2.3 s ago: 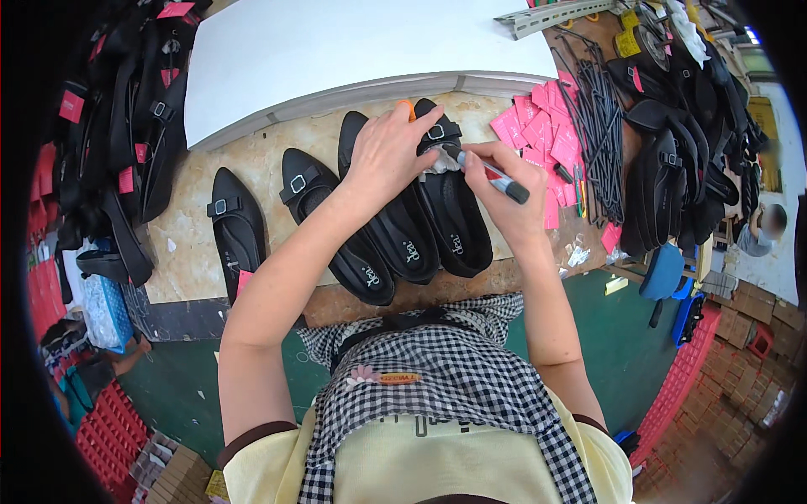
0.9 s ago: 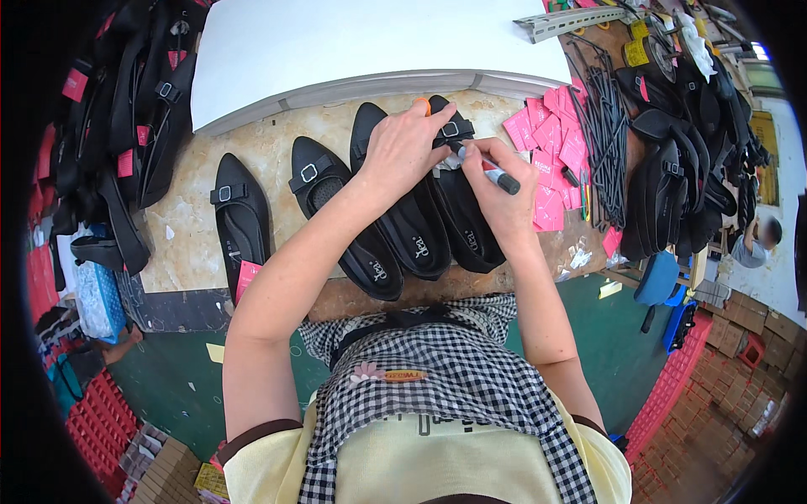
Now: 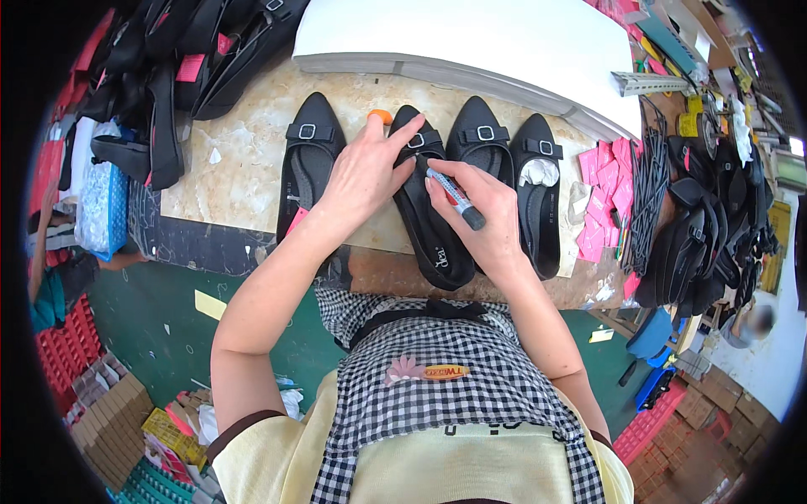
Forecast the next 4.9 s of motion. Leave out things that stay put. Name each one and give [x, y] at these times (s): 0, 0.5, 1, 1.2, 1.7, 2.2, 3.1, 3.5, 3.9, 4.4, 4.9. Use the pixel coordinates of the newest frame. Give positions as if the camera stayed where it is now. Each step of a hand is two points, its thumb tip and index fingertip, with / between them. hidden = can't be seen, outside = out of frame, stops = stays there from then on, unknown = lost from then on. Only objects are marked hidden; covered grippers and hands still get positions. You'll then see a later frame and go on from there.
marker pen with black end: [454, 198] [456, 187] [465, 176] [470, 177] [467, 175] [467, 175] [531, 177] [532, 173] [534, 175] [595, 204] [609, 272]
left hand: [402, 164]/[420, 117] [405, 165]/[421, 118] [404, 165]/[421, 119] [405, 165]/[421, 118] [404, 167]/[421, 118] [404, 167]/[421, 120] [469, 150]/[487, 104] [470, 150]/[488, 105] [470, 148]/[488, 103] [479, 149]/[501, 98] [533, 265]/[539, 212]
right hand: [437, 190]/[441, 169] [437, 176]/[441, 162] [446, 162]/[445, 156] [446, 163]/[446, 158] [447, 161]/[445, 155] [448, 162]/[447, 156] [510, 161]/[513, 152] [510, 156]/[512, 152] [508, 158]/[509, 155] [575, 182]/[569, 184] [580, 236]/[551, 228]

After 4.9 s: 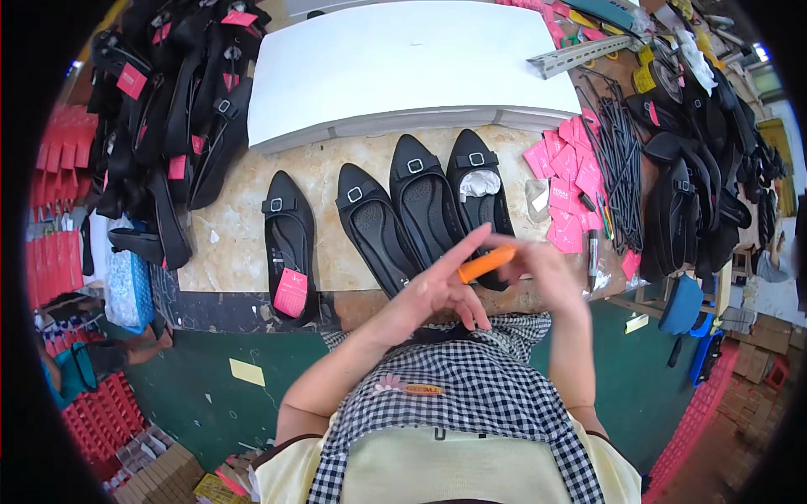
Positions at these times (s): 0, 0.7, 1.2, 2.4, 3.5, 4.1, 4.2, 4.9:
white stuffing paper: hidden hidden [410, 54] [408, 193] [422, 177] stops
white stuffing paper: hidden hidden hidden [399, 69] [418, 65] [380, 228] [413, 160] [354, 203]
left hand: [428, 272]/[472, 222] [356, 264]/[436, 228] [411, 60]/[401, 32] [466, 294]/[451, 286] [473, 130]/[462, 110] [344, 210]/[356, 180] [381, 246]/[383, 235] [409, 291]/[400, 281]
right hand: [531, 232]/[506, 232] [445, 280]/[437, 264] [515, 256]/[504, 229] [421, 208]/[406, 177] [529, 217]/[534, 176] [388, 246]/[374, 183] [398, 208]/[393, 180] [366, 205]/[373, 167]

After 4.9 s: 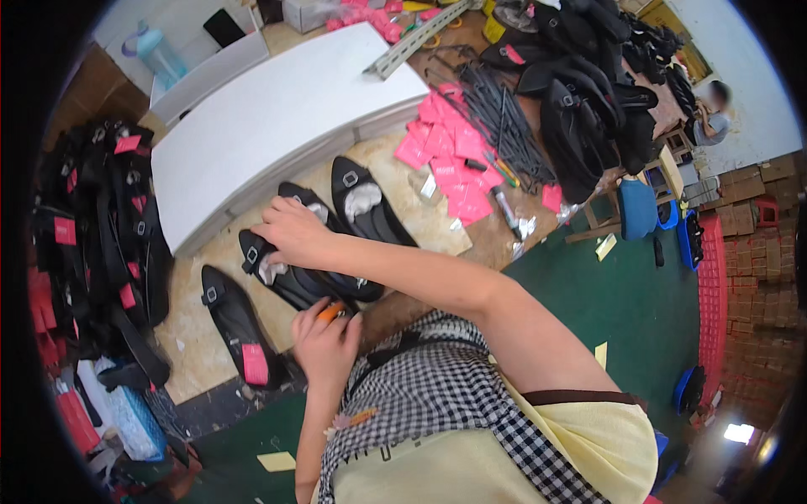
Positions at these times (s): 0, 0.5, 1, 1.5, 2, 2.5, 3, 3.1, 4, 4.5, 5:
black buckle flat shoe: [293, 280] [274, 296] [275, 243] [283, 259] [260, 286] [260, 286] [260, 286] [260, 286] [260, 286] [260, 286] [255, 292]
black buckle flat shoe: [328, 239] [328, 239] [328, 239] [328, 239] [328, 239] [302, 232] [309, 240] [309, 243] [292, 268] [292, 268] [290, 252]
black buckle flat shoe: [372, 217] [372, 217] [372, 217] [372, 217] [372, 217] [372, 217] [372, 217] [372, 217] [345, 235] [324, 242] [336, 288]
white stuffing paper: [315, 213] [315, 213] [315, 213] [315, 213] [315, 213] [294, 202] [293, 207] [295, 211] [288, 224] stops
white stuffing paper: [271, 266] [240, 276] [263, 212] [267, 228] [245, 258] stops
black plastic shoe stick: hidden [510, 139] [291, 242] [277, 255] [302, 241] [328, 227] hidden hidden hidden hidden hidden
black plastic shoe stick: hidden hidden hidden hidden [483, 105] [328, 227] [313, 220] [309, 228] hidden hidden hidden
black plastic shoe stick: hidden hidden hidden hidden hidden hidden hidden hidden [388, 179] [331, 219] hidden
left hand: [347, 320]/[335, 315] [260, 311]/[272, 287] [261, 271]/[288, 249] [261, 293]/[286, 266] [317, 273]/[296, 250] [291, 255]/[308, 238] [291, 278]/[315, 252] [299, 283]/[319, 254] [326, 254]/[351, 243] [321, 268]/[329, 245] [320, 293]/[295, 267]
right hand: [280, 263]/[270, 229] [506, 136]/[510, 142] [341, 276]/[330, 252] [308, 282]/[301, 257] [479, 115]/[485, 115] [371, 258]/[359, 238] [346, 249]/[336, 231] [328, 252]/[325, 229] [421, 215]/[413, 194] [355, 247]/[351, 232] [430, 213]/[417, 203]

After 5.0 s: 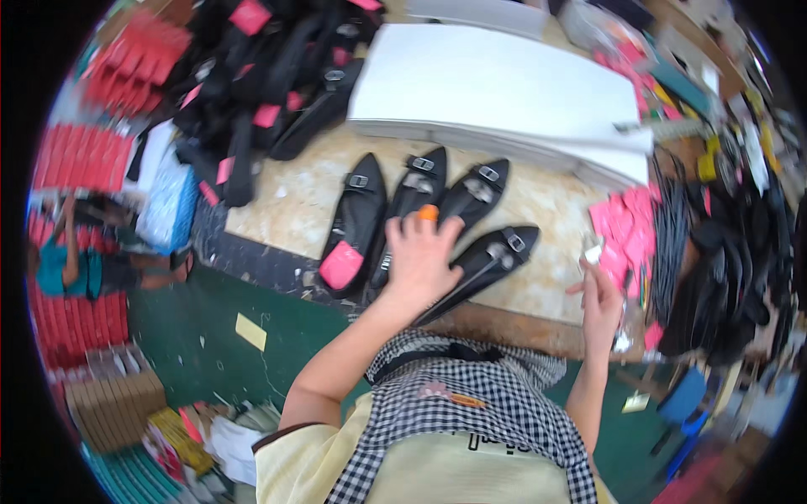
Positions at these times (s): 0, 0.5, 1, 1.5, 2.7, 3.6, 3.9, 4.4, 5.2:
black buckle flat shoe: [406, 214] [195, 160] hidden hidden hidden hidden hidden hidden hidden
black buckle flat shoe: [462, 210] [194, 148] hidden hidden hidden hidden hidden hidden hidden
black buckle flat shoe: [477, 271] [180, 184] hidden hidden hidden hidden hidden hidden hidden
black flat shoe with pink tag: [353, 224] [353, 224] [353, 224] [375, 224] [376, 214] [363, 206] stops
black buckle flat shoe: hidden hidden hidden hidden [517, 244] [497, 229] stops
black buckle flat shoe: hidden hidden hidden hidden [546, 224] [542, 251] stops
white stuffing paper: hidden hidden hidden [513, 103] [513, 103] [541, 332] [576, 266] [530, 235] hidden
white stuffing paper: hidden hidden hidden hidden hidden [519, 105] [519, 105] [519, 105] [576, 248]
left hand: [454, 261]/[454, 225] [188, 192]/[178, 181] [165, 60]/[176, 50] [346, 228]/[350, 220] [420, 202]/[394, 161] [533, 294]/[534, 276] [527, 265]/[535, 252] [518, 330]/[509, 322] [572, 308]/[568, 296]
right hand: [584, 277]/[580, 260] [545, 275]/[543, 264] [546, 285]/[544, 272] [694, 332]/[704, 326] [560, 249]/[565, 233] [542, 303]/[547, 262] [558, 281]/[574, 242] [535, 240]/[542, 211] [596, 262]/[578, 238]

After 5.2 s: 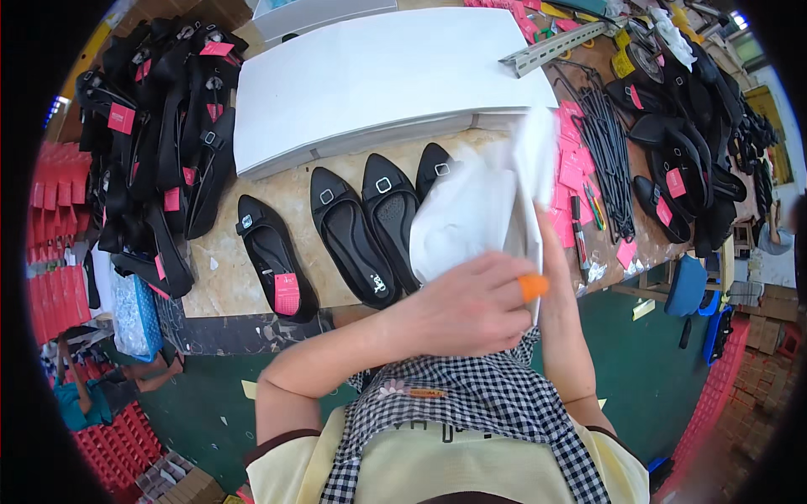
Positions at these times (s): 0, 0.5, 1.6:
white stuffing paper: [485, 214] [421, 185] [380, 198]
left hand: [509, 276]/[499, 265] [400, 220]/[402, 207] [395, 91]/[382, 62]
right hand: [524, 213]/[498, 194] [421, 221]/[419, 175] [465, 240]/[470, 196]

